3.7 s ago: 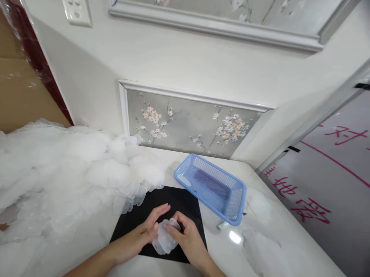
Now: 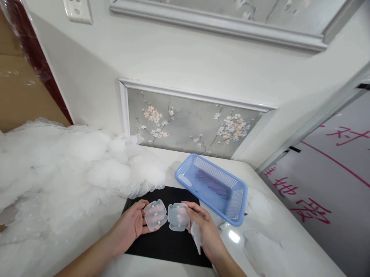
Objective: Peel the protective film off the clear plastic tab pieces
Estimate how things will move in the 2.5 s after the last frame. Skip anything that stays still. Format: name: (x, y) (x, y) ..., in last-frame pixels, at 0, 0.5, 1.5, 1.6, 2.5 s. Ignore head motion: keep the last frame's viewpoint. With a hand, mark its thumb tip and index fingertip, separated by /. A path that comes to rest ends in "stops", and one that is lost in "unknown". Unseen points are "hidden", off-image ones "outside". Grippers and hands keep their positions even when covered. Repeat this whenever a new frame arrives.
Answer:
clear plastic tab piece: (196, 236) (195, 240) (194, 247) (194, 246) hidden
clear plastic tab piece: (179, 217) (162, 220) (171, 218) (171, 216) (156, 224)
clear plastic tab piece: hidden hidden (137, 193) (143, 201) (153, 224)
left hand: (148, 202)/(147, 205) (151, 203)/(154, 210) (136, 196)/(139, 192) (141, 198)/(142, 195) (146, 199)/(149, 202)
right hand: (187, 207)/(182, 204) (171, 231)/(166, 222) (179, 219)/(174, 210) (179, 218)/(174, 210) (174, 235)/(163, 213)

